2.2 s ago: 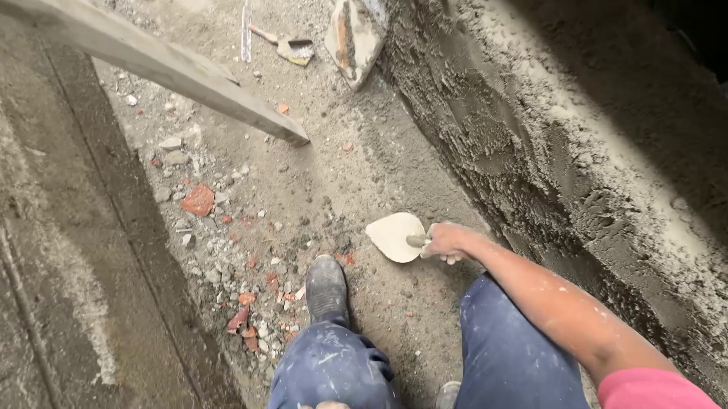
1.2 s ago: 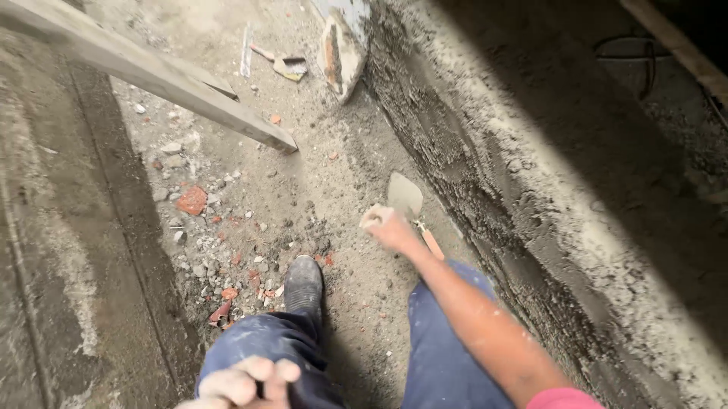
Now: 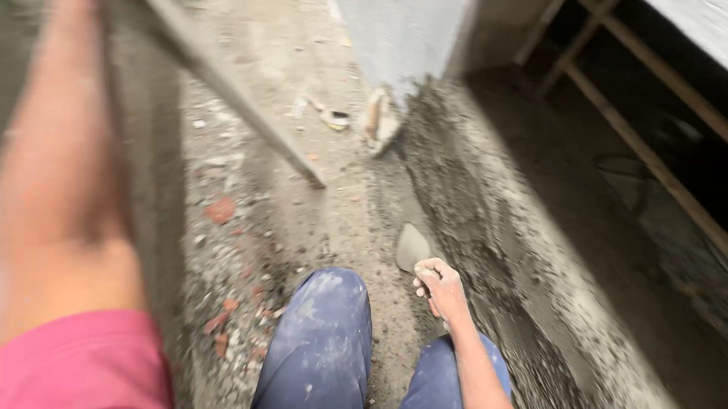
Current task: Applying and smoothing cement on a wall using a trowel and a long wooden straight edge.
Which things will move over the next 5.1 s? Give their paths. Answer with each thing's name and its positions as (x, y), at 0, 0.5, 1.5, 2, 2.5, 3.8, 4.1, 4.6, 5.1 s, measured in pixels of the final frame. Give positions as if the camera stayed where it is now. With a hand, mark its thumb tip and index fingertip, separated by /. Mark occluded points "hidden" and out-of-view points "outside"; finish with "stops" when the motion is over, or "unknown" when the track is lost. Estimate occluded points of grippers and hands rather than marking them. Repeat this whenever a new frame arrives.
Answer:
long pale wooden straight edge: (197, 71) (205, 85) (394, 245) (465, 306) (502, 304) (593, 333) (600, 351) (529, 295) (533, 315)
right hand: (423, 272)/(419, 271) (457, 328)/(458, 329) outside/(475, 392) outside outside outside outside outside outside

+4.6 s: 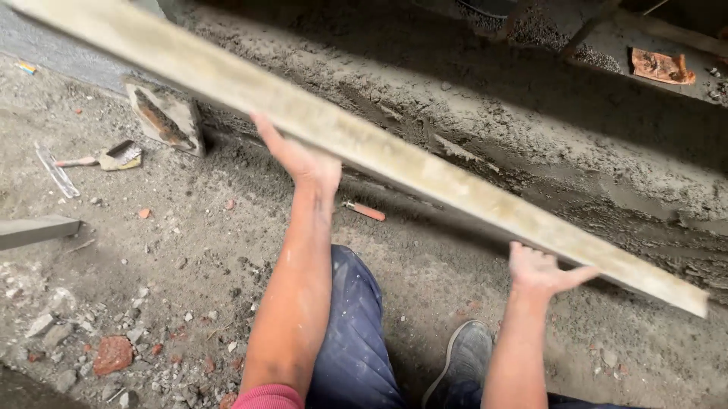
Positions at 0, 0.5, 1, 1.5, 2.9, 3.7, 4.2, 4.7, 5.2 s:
long pale wooden straight edge: (392, 161) (410, 170) (436, 166) (438, 157) (435, 188) (470, 203) (476, 182) (472, 148) (458, 136)
left hand: (257, 117)/(291, 93) (314, 105)/(297, 122) (350, 108)/(325, 117) (370, 111)/(348, 125) (387, 159)/(356, 170) (391, 171)/(364, 178) (373, 141)/(362, 160) (355, 116)/(343, 136) (338, 110)/(322, 131)
right hand: (603, 265)/(563, 229) (615, 268)/(592, 239) (585, 222)/(566, 219) (569, 202)/(553, 215) (559, 222)/(546, 233) (600, 256)/(581, 244) (605, 217)/(586, 228) (622, 176)/(603, 197) (593, 159)/(598, 171)

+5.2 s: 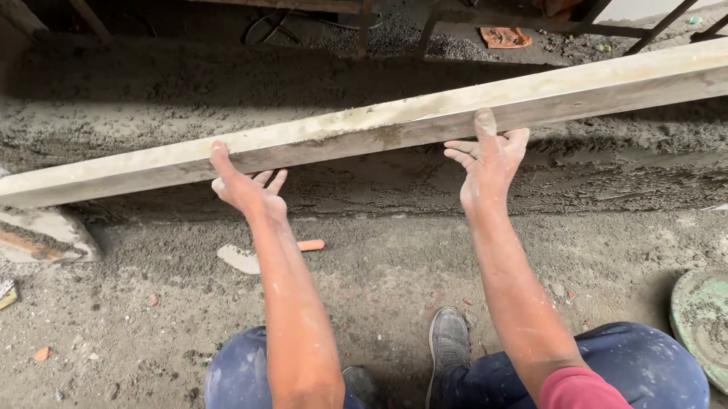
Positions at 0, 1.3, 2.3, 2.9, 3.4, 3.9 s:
long pale wooden straight edge: (358, 131) (371, 154) (418, 172) (478, 162) (458, 169) (433, 183)
left hand: (222, 146)/(220, 171) (268, 159)/(255, 187) (303, 176)/(282, 203) (381, 166)/(348, 195) (351, 170)/(325, 194) (331, 173)/(316, 181)
right hand: (488, 111)/(498, 119) (480, 140)/(490, 157) (509, 163)/(514, 180) (585, 148)/(578, 166) (546, 159)/(547, 172) (504, 191)/(502, 199)

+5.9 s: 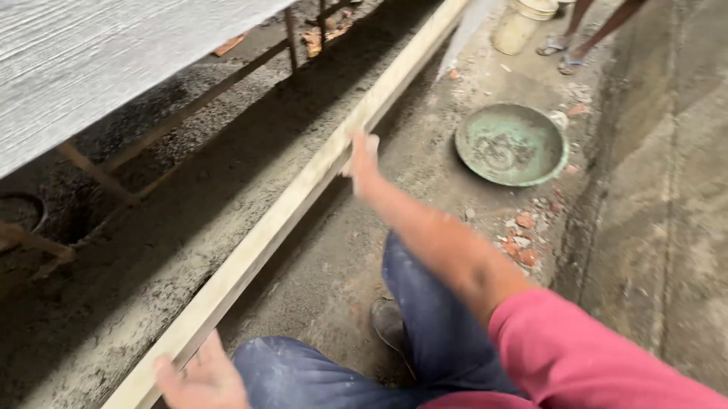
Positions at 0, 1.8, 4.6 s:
long pale wooden straight edge: (301, 195) (326, 191) (296, 205)
left hand: (163, 353)/(177, 323) (219, 323)/(233, 309) unknown
right hand: (357, 132)/(356, 141) (400, 90)/(399, 94) (349, 117)/(351, 116)

